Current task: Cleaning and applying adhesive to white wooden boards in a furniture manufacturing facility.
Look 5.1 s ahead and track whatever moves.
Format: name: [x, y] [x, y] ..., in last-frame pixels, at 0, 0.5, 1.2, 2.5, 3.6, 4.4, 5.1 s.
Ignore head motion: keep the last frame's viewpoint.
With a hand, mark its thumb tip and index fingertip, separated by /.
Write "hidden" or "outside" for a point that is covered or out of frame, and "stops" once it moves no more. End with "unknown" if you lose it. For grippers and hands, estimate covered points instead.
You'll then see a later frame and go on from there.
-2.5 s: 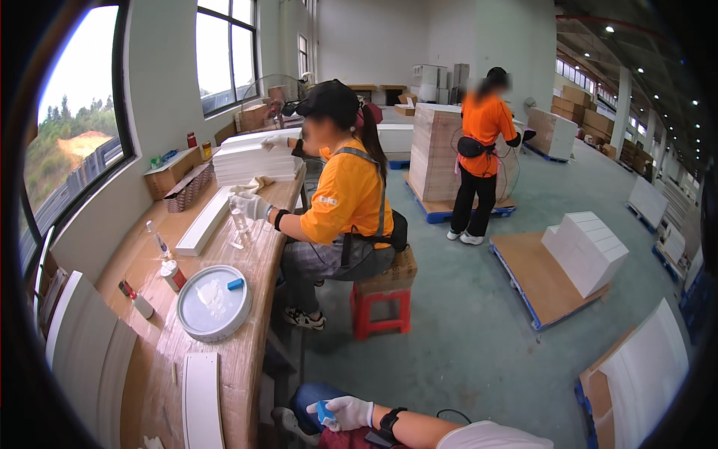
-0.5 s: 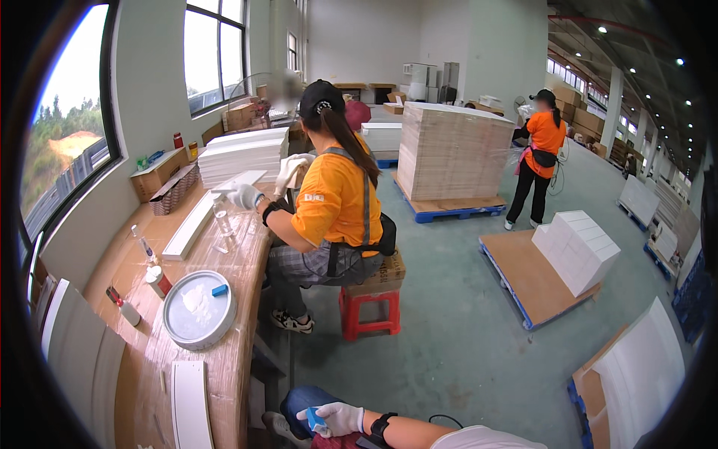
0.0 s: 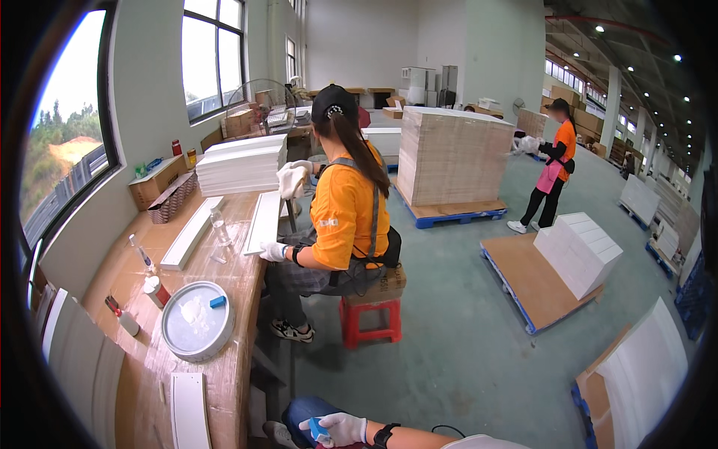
blue block: [319, 430] [319, 428] [312, 431] [311, 432] outside outside [302, 376]
white grooved wooden board: [188, 415] [188, 415] [188, 415] [188, 415] outside outside [204, 436]
right hand: [319, 423]/[300, 426] [321, 425]/[303, 428] [315, 426]/[298, 428] [313, 426]/[298, 429] [303, 445]/outside outside [310, 368]/[297, 368]

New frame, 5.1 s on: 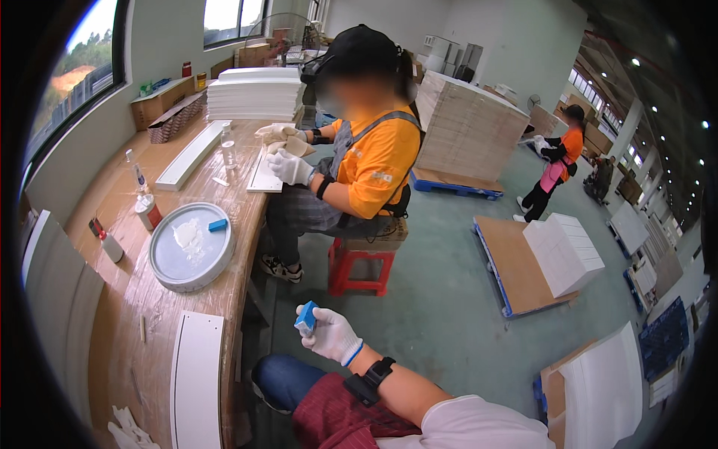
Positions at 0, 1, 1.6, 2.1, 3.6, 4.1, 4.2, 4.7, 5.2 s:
blue block: [306, 318] [299, 363] [291, 341] [216, 318] [228, 314] outside outside hidden [136, 437]
white grooved wooden board: [196, 387] [199, 406] [192, 424] [188, 409] outside outside outside outside outside
left hand: outside outside/[169, 444] outside unknown
right hand: [317, 310]/[301, 308] [306, 358]/[285, 342] [303, 338]/[293, 312] [233, 320]/[224, 299] [235, 319]/[224, 294] outside outside outside [164, 430]/[146, 416]

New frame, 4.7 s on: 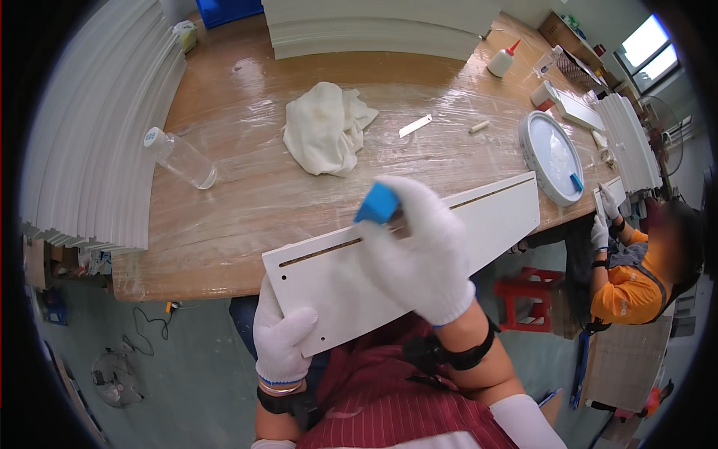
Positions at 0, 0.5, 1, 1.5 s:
blue block: [377, 205] [493, 170] [565, 172] [590, 184]
white grooved wooden board: [376, 275] [405, 249] [413, 243] [423, 237]
left hand: [313, 312]/[296, 253] [275, 309]/[257, 255] [256, 299]/[236, 254] [293, 312]/[275, 252]
right hand: [373, 221]/[382, 184] [455, 192]/[467, 166] [559, 177]/[568, 168] [472, 280]/[489, 228]

